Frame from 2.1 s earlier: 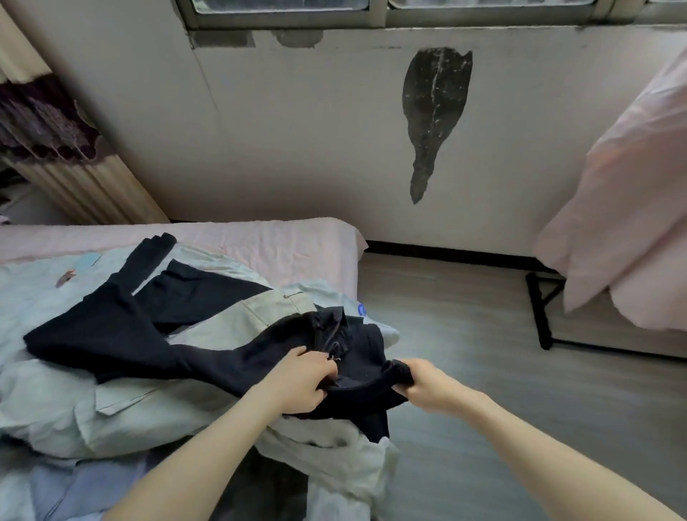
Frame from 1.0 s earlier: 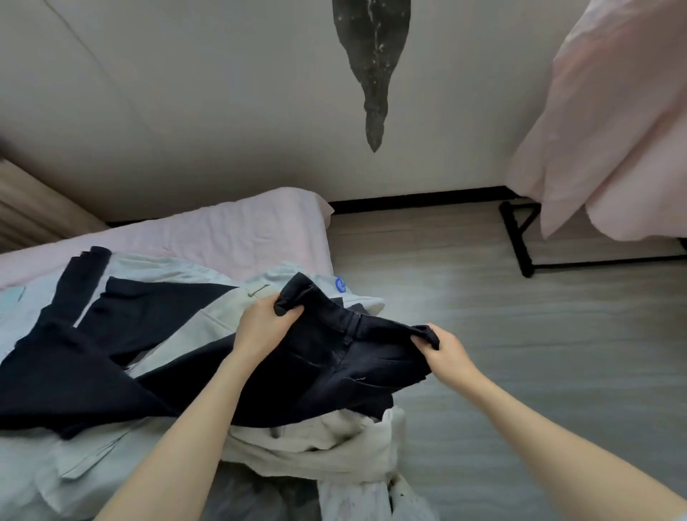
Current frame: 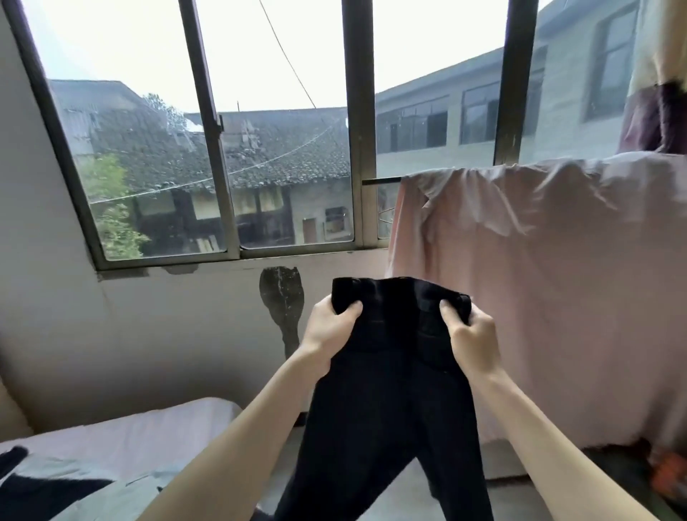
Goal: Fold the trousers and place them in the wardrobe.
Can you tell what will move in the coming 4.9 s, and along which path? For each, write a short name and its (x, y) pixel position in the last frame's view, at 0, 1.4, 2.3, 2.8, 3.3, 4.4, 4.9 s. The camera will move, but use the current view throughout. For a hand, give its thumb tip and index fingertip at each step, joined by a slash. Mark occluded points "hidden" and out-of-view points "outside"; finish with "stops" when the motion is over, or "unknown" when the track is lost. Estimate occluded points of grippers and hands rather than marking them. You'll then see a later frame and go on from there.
black trousers: (386, 414) outside outside outside outside hidden outside
left hand: (360, 303)/(365, 303) (389, 371)/(415, 380) (258, 375)/(269, 368) (268, 397)/(282, 386) (198, 384)/(206, 369) unknown
right hand: (440, 300)/(440, 319) (397, 397)/(377, 370) (391, 358)/(384, 363) (337, 407)/(317, 348) (265, 349)/(271, 337) unknown

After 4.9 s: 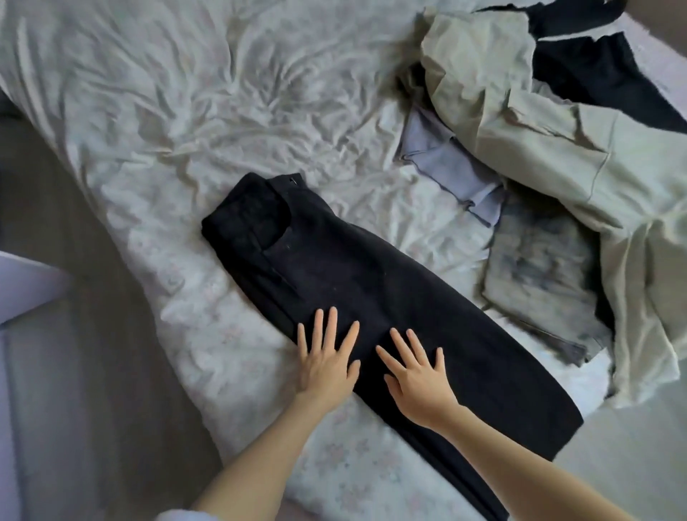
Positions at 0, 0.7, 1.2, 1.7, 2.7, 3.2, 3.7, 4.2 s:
black trousers: (397, 317) (411, 342) (432, 358) (409, 347) (386, 336) (388, 335) (384, 328) (353, 321)
left hand: (355, 368)/(352, 330) (391, 414)/(403, 401) (374, 422)/(403, 424) (340, 378)/(360, 360) (311, 365)/(314, 348) (320, 346)/(315, 329) (346, 349)/(352, 313) (274, 276)/(250, 257)
right hand: (388, 374)/(379, 347) (484, 472)/(482, 461) outside/(501, 513) (476, 488)/(475, 490) (470, 491)/(465, 475) outside/(474, 510) (429, 430)/(427, 425) (355, 299)/(362, 264)

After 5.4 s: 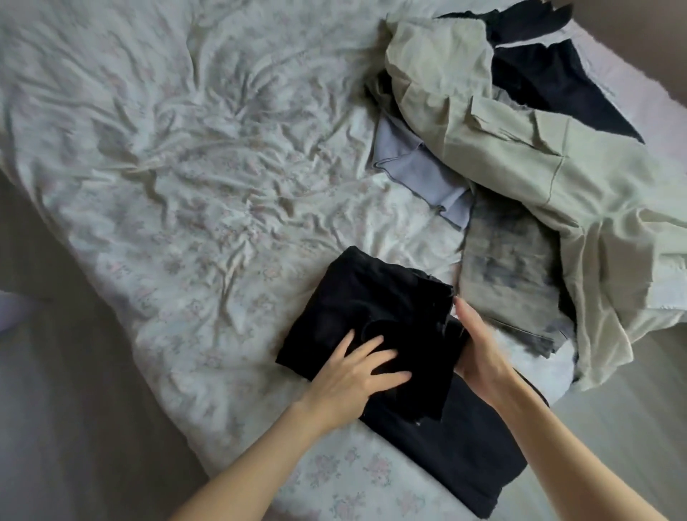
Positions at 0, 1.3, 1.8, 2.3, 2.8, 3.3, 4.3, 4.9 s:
black trousers: (403, 360) (412, 393) (423, 387) (416, 332) (393, 336) (453, 398) (441, 387) (450, 382)
left hand: (354, 380)/(405, 372) (330, 362)/(325, 345) (340, 345)/(341, 318) (302, 258)/(302, 232) (270, 232)/(258, 213) (407, 390)/(404, 359) (379, 360)/(339, 318) (388, 337)/(374, 312)
right hand: (449, 295)/(427, 295) (373, 302)/(337, 275) (394, 285)/(371, 277) (373, 181)/(358, 180) (369, 183)/(351, 170) (494, 317)/(473, 287) (473, 359)/(472, 320) (496, 349)/(501, 326)

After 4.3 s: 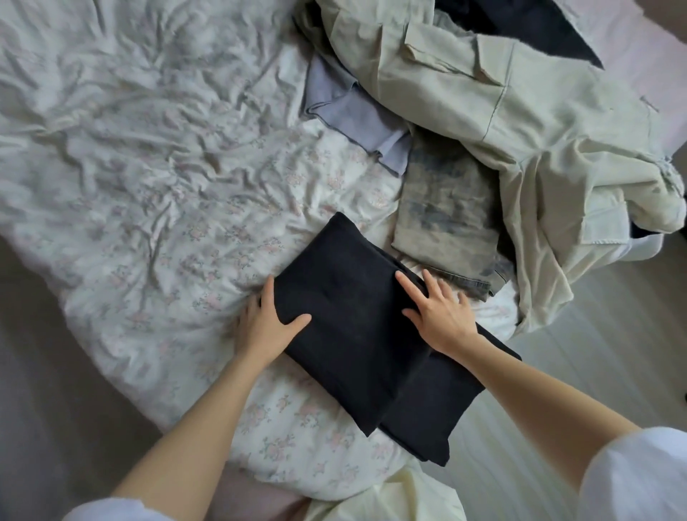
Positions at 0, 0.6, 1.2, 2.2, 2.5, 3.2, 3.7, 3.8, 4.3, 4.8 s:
black trousers: (370, 333) (373, 327) (323, 308) (380, 344) (382, 343) (350, 293) (345, 295) (340, 301) (325, 308) (277, 285)
left hand: (308, 311)/(269, 274) (308, 288)/(298, 264) (265, 249)/(249, 227) (371, 314)/(338, 275) (368, 309)/(364, 285) (316, 282)/(277, 292) (296, 282)/(285, 288) (283, 286)/(278, 297) (272, 296)/(220, 299) (247, 291)/(203, 267)
right hand: (404, 305)/(401, 266) (421, 293)/(428, 270) (370, 239)/(359, 242) (434, 320)/(437, 331) (442, 316)/(465, 274) (379, 252)/(396, 245) (361, 260)/(379, 240) (357, 273)/(372, 243) (347, 259)/(371, 223) (305, 251)/(314, 215)

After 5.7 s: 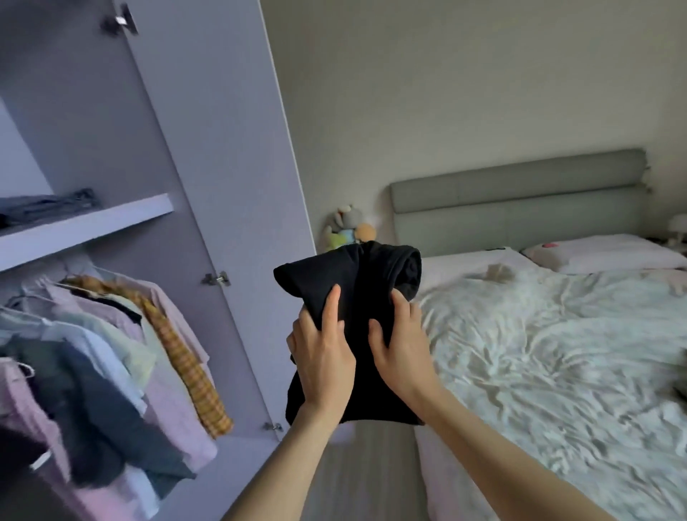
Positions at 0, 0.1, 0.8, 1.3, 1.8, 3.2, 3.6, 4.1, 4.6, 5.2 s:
black trousers: (356, 328) (336, 308) (220, 200) (25, 151) outside outside outside outside outside outside
left hand: (341, 324)/(333, 289) (319, 304)/(310, 269) (197, 189)/(191, 157) outside outside outside outside outside outside outside
right hand: (374, 318)/(388, 287) (350, 295)/(363, 264) (234, 183)/(241, 164) (57, 128)/(58, 104) outside outside outside outside outside outside

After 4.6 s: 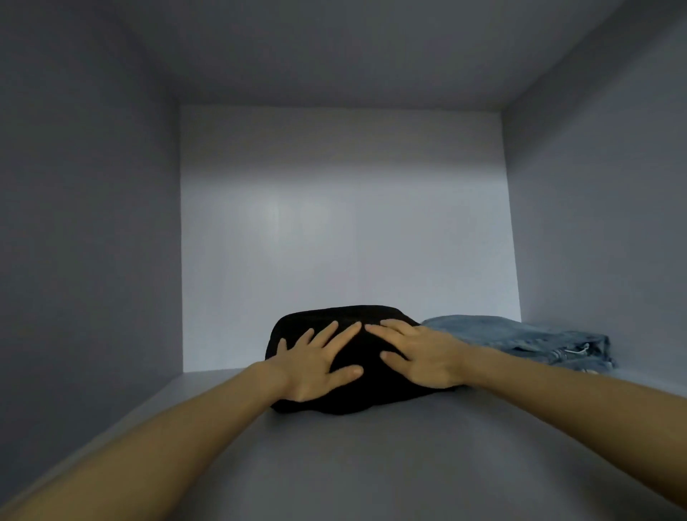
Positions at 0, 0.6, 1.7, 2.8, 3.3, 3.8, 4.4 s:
left hand: (360, 366)/(359, 321) (306, 372)/(300, 323) unknown
right hand: (379, 355)/(363, 322) (406, 358)/(388, 331) unknown

